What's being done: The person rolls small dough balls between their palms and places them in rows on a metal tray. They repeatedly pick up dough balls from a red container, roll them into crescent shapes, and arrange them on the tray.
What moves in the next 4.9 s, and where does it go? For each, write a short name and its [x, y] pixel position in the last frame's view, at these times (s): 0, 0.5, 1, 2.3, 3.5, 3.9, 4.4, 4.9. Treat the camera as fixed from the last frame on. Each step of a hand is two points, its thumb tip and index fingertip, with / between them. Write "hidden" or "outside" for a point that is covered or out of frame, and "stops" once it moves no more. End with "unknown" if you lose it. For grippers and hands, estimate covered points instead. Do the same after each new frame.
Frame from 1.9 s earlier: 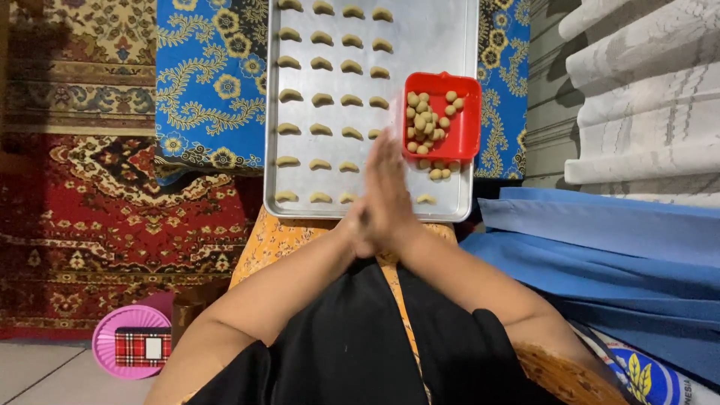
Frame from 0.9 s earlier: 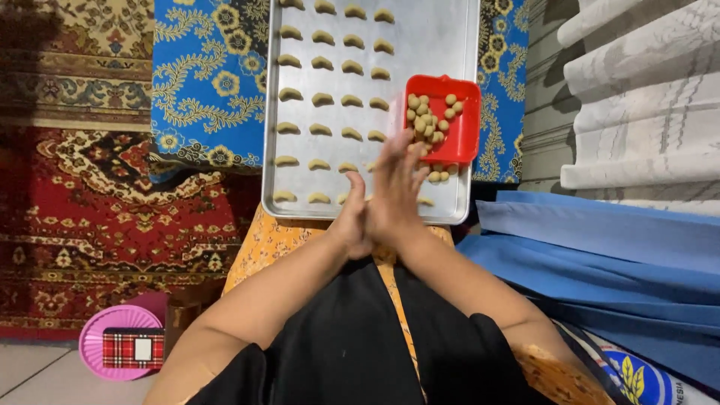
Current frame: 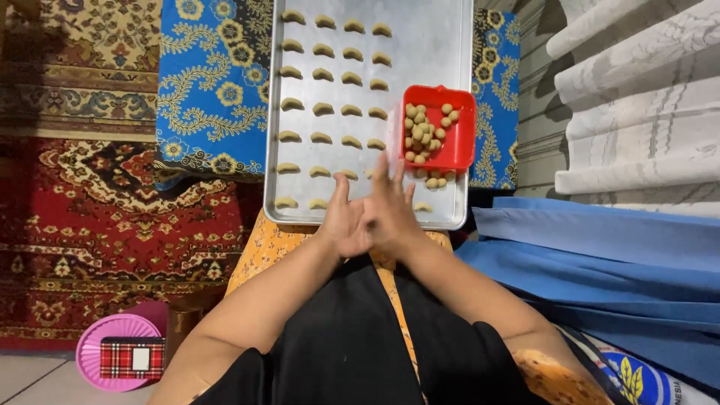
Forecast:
left hand: [334, 169]/[398, 190] [354, 170]/[395, 187] [357, 168]/[384, 188] [371, 176]/[397, 189] [339, 168]/[404, 181] [340, 172]/[381, 163] [337, 157]/[404, 159] [331, 171]/[400, 179]
right hand: [354, 225]/[376, 156] [357, 212]/[377, 155] [332, 234]/[359, 176] [346, 216]/[369, 163] [342, 243]/[361, 171] [343, 219]/[385, 152] [339, 222]/[382, 157] [347, 214]/[385, 145]

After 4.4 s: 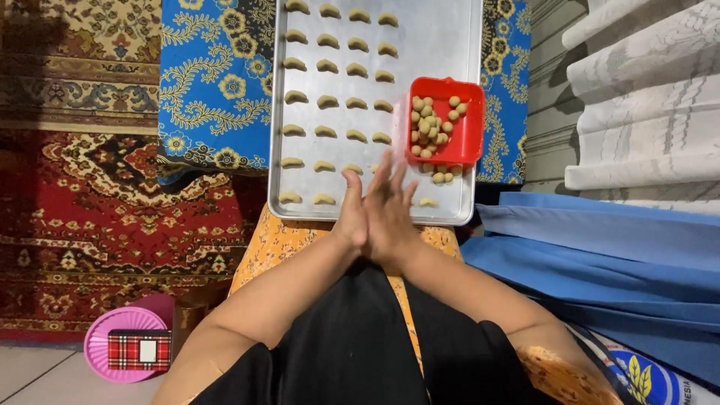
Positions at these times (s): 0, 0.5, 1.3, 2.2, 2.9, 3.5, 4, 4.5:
left hand: [342, 157]/[410, 158] [336, 171]/[405, 179] [384, 171]/[389, 172] [380, 183]/[377, 184] [380, 188]/[375, 190] [378, 189]/[374, 189] [384, 192]/[376, 189] [366, 185]/[360, 177]
right hand: [344, 222]/[388, 157] [352, 214]/[390, 144] [387, 222]/[383, 212] [451, 205]/[453, 198] [447, 209]/[449, 199] [447, 210]/[447, 200] [448, 209]/[448, 200] [430, 211]/[437, 197]

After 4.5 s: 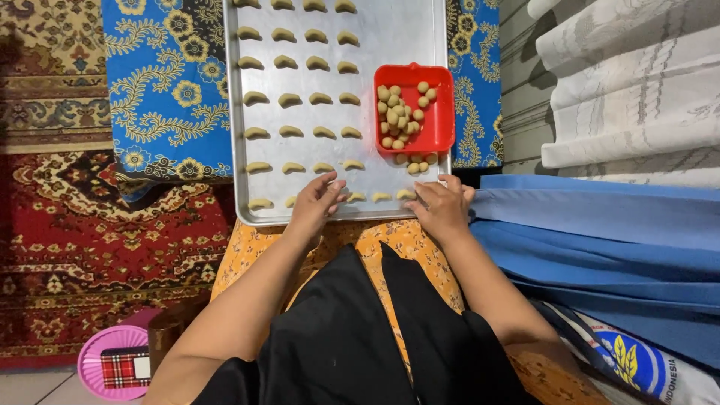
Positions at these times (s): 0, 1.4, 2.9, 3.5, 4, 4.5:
left hand: [339, 183]/[334, 174] [327, 207]/[326, 187] [324, 204]/[319, 188] [324, 202]/[317, 186] stops
right hand: [410, 202]/[415, 187] [359, 205]/[359, 191] [356, 162]/[354, 155] [338, 144]/[336, 128] [328, 142]/[330, 132] [355, 144]/[355, 133]

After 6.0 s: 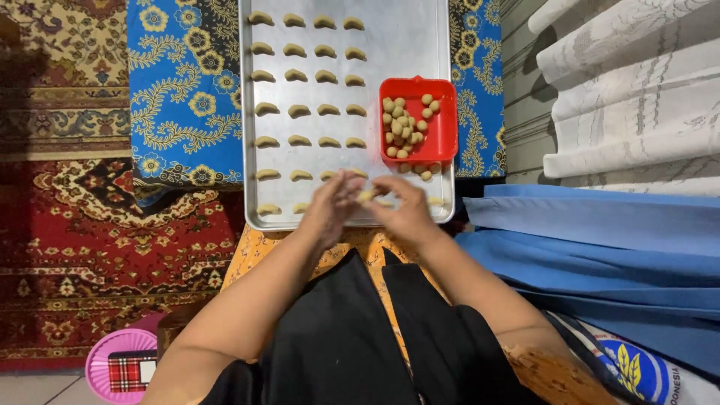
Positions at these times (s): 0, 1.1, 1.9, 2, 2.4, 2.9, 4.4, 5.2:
small tan dough piece: [366, 196] hidden hidden hidden hidden hidden [347, 220] hidden
left hand: [344, 171]/[356, 173] [322, 237]/[363, 186] [300, 168]/[352, 170] [311, 171]/[377, 175] [313, 169]/[373, 187] [300, 178]/[374, 194] [327, 190]/[369, 195] [332, 174]/[361, 182]
right hand: [362, 206]/[366, 187] [323, 226]/[345, 168] [317, 244]/[342, 171] [320, 210]/[354, 149] [313, 216]/[350, 151] [313, 250]/[333, 178] [339, 227]/[342, 206] [325, 237]/[330, 183]

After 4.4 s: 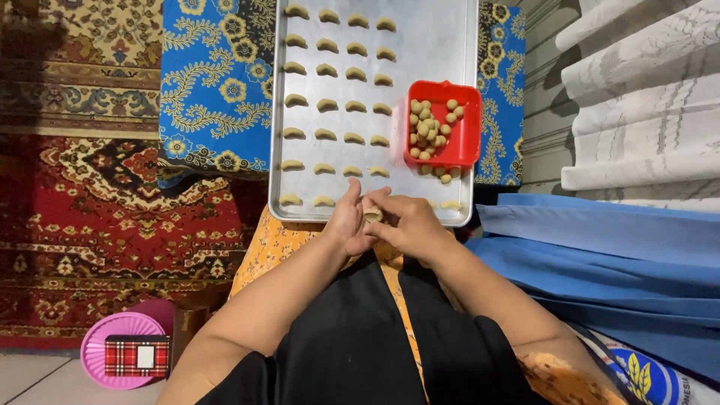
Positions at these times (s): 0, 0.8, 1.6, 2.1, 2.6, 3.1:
left hand: [349, 185]/[389, 194] [358, 170]/[385, 180] [339, 172]/[407, 186] [346, 168]/[410, 184] [335, 167]/[388, 163] [336, 155]/[402, 159]
right hand: [365, 221]/[368, 200] [348, 231]/[358, 178] [352, 200]/[389, 146] [350, 217]/[381, 154] [359, 192]/[404, 135] [338, 223]/[373, 159]

